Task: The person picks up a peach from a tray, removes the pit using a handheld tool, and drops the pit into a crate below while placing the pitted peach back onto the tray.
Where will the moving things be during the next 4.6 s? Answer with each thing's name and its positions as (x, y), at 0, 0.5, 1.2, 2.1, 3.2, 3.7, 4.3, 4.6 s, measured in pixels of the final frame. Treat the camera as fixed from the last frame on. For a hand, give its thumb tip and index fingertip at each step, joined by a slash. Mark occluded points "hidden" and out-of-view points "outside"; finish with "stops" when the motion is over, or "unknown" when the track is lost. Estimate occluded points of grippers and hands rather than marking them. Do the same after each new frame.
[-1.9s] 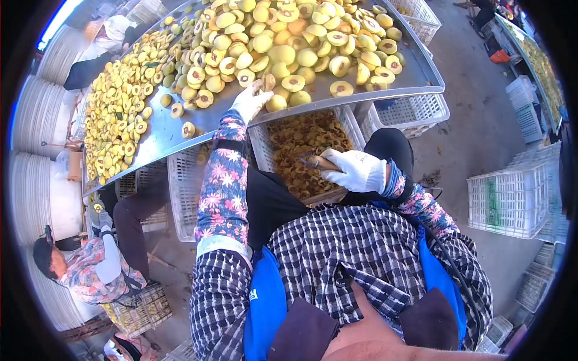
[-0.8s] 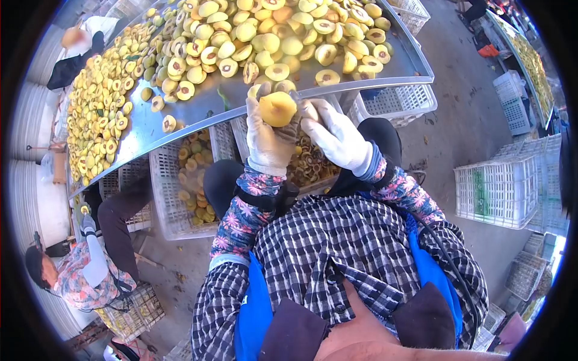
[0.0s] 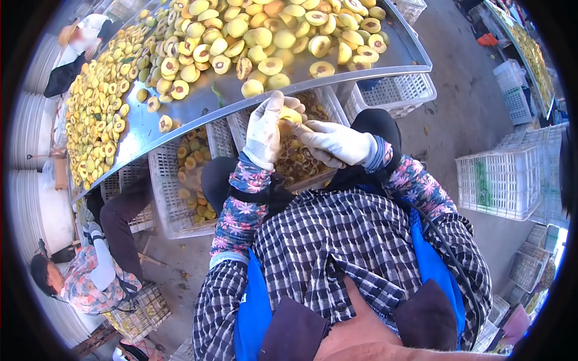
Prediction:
wooden-handled pitting tool: (299, 129) (328, 143) (317, 144) (281, 112) (288, 117) (289, 127) (314, 142) (310, 149)
yellow peach half: (289, 116) (201, 119) hidden hidden hidden hidden hidden hidden
yellow peach half: (252, 88) (252, 88) (244, 81) (267, 99) (274, 106) (281, 115) hidden hidden
left hand: (275, 95)/(293, 103) (197, 107)/(204, 106) (234, 72)/(242, 66) (234, 85)/(264, 81) (253, 87)/(274, 90) (266, 87)/(284, 104) (185, 117)/(175, 108) (239, 72)/(248, 53)
right hand: (300, 133)/(296, 143) (331, 154)/(337, 142) (324, 155)/(329, 143) (283, 128)/(286, 113) (292, 133)/(298, 119) (289, 137)/(292, 143) (324, 157)/(311, 138) (321, 163)/(307, 143)

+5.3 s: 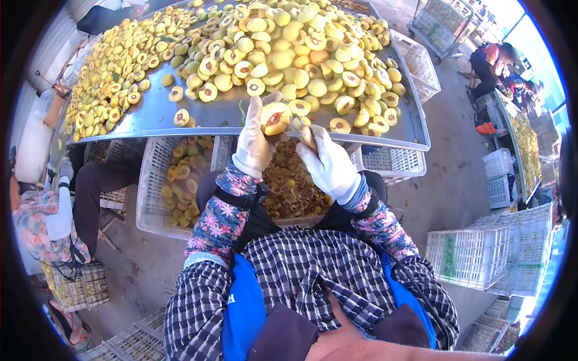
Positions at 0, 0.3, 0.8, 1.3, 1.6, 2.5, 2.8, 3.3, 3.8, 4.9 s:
wooden-handled pitting tool: (305, 134) (297, 138) (298, 148) (295, 151) (297, 153) (310, 162) (320, 190) (320, 188) (311, 144) (318, 146)
yellow peach half: (275, 118) (281, 123) (286, 136) (292, 133) (297, 137) (303, 140) hidden hidden hidden hidden
yellow peach half: (284, 114) (284, 114) (284, 114) (284, 114) (284, 114) (284, 114) (284, 114) (286, 111) (290, 133) (305, 136)
left hand: (256, 100)/(280, 99) (258, 105)/(284, 103) (271, 112)/(287, 119) (274, 120)/(290, 121) (275, 121)/(291, 125) (289, 118)/(297, 127) (203, 132)/(188, 126) (290, 121)/(285, 102) (273, 111)/(295, 112) (288, 116)/(306, 116)
right hand: (301, 152)/(307, 133) (293, 153)/(302, 139) (297, 171)/(293, 162) (292, 167)/(298, 159) (297, 167)/(304, 157) (318, 162)/(307, 180) (325, 202)/(319, 181) (322, 203)/(319, 181) (307, 159)/(316, 138) (314, 159)/(323, 146)

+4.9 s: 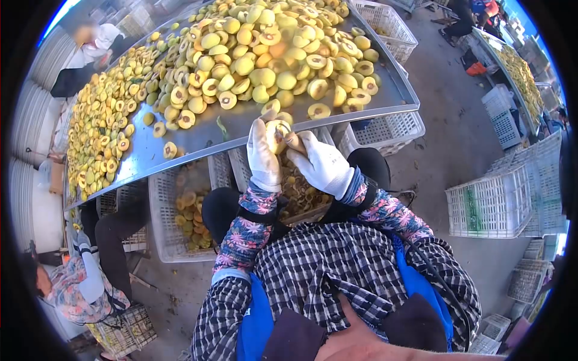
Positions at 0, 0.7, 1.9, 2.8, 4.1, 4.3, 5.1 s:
wooden-handled pitting tool: (294, 142) (289, 152) (289, 161) (303, 190) (281, 132) (273, 133) (286, 155)
yellow peach half: (271, 107) (271, 107) (271, 107) (271, 107) (249, 126) (256, 126) (276, 142)
left hand: (253, 122)/(274, 115) (261, 129)/(274, 123) (272, 132)/(279, 134) (196, 145)/(186, 140) (221, 111)/(243, 104) (228, 115)/(249, 108) (269, 119)/(284, 129)
right hand: (292, 156)/(299, 140) (288, 162)/(293, 160) (289, 167)/(287, 176) (312, 204)/(305, 185) (283, 147)/(283, 128) (276, 147)/(279, 125) (290, 158)/(285, 166)

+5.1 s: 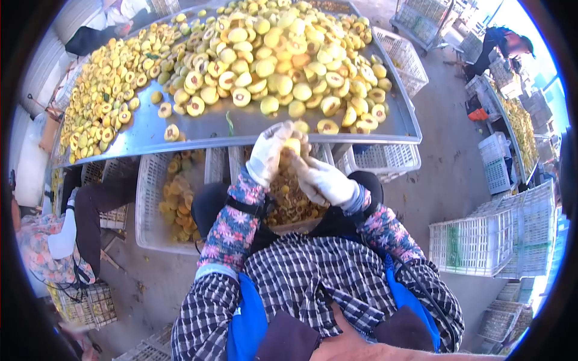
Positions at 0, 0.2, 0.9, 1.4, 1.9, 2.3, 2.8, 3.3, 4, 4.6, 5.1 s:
wooden-handled pitting tool: (296, 162) (306, 167) (284, 165) (312, 193) (317, 194) (320, 174) (299, 152) (300, 158) (296, 167) (282, 172) (313, 191)
yellow peach half: (291, 146) (294, 147) (271, 155) hidden hidden hidden hidden hidden hidden hidden hidden
yellow peach half: (301, 127) (301, 127) (301, 127) (301, 127) (305, 122) (285, 111) (291, 139) (298, 142) (291, 148) (258, 142) hidden
left hand: (288, 124)/(298, 136) (283, 122)/(297, 133) (245, 129)/(272, 139) (244, 137)/(240, 141) (312, 130)/(295, 115) (270, 98)/(283, 101) (271, 120)/(290, 125) (265, 134)/(289, 127) (266, 120)/(288, 135) (232, 121)/(255, 126) (160, 149)/(149, 146)
right hand: (300, 165)/(292, 173) (311, 158)/(299, 175) (285, 182)/(288, 171) (318, 204)/(321, 193) (321, 204)/(326, 194) (322, 189)/(325, 174) (298, 166)/(307, 153) (299, 164)/(296, 171) (301, 172)/(292, 180) (286, 184)/(292, 174) (315, 199)/(323, 189)

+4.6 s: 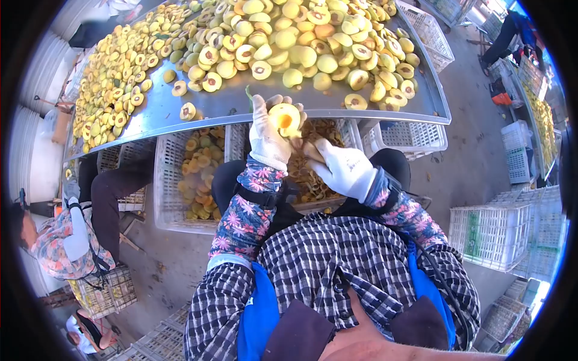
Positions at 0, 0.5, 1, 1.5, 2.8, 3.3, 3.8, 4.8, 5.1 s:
wooden-handled pitting tool: (309, 150) (341, 170) (329, 171) (323, 112) (331, 143) (334, 140) (330, 144) (326, 177) (331, 172)
yellow peach half: (188, 112) (188, 112) (225, 91) (304, 101) (327, 128) (327, 119) (318, 121) hidden hidden
yellow peach half: (261, 69) (261, 69) (261, 69) (261, 69) (261, 69) (261, 69) (261, 69) (261, 68) (272, 85)
left hand: (253, 96)/(279, 101) (176, 130)/(164, 127) (227, 85)/(223, 82) (270, 80)/(302, 78) (322, 103)/(335, 118) (313, 89)/(325, 105) (300, 89)/(313, 104) (266, 67)/(256, 50) (276, 90)/(262, 71)
right hand: (314, 163)/(320, 153) (343, 178)/(351, 168) (332, 182)/(339, 170) (322, 131)/(333, 112) (332, 153)/(325, 155) (341, 139)/(334, 159) (341, 153)/(326, 163) (333, 190)/(322, 174) (336, 185)/(330, 165)

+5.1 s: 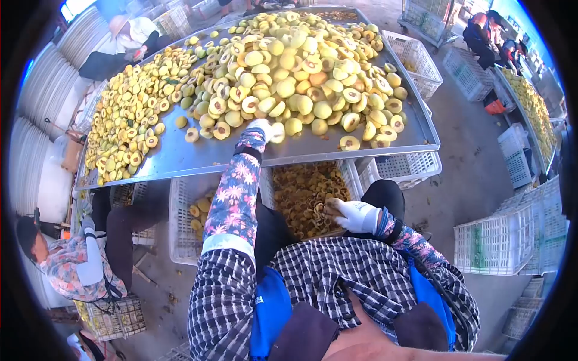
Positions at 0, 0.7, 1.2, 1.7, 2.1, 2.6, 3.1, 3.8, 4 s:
wooden-handled pitting tool: (331, 208) (334, 174) (336, 147) (326, 166) (327, 177) (324, 178) (327, 187) (330, 213) (331, 213)
yellow peach half: (275, 133) (295, 146) (320, 153) (311, 159) (315, 167) (319, 164) (323, 167) hidden hidden
left hand: (279, 138)/(266, 120) (276, 133)/(295, 129) (309, 159)/(322, 130) (287, 137)/(305, 142) (303, 140)/(314, 150) (302, 149)/(316, 149) (309, 144)/(322, 155) (267, 123)/(251, 120) (275, 127)/(262, 117)
right hand: (336, 220)/(330, 202) (338, 187)/(337, 165) (333, 162)/(336, 142) (325, 177)/(334, 166) (324, 191)/(331, 177) (323, 190)/(329, 182) (332, 184)/(325, 201) (332, 222)/(331, 208) (333, 223)/(332, 211)

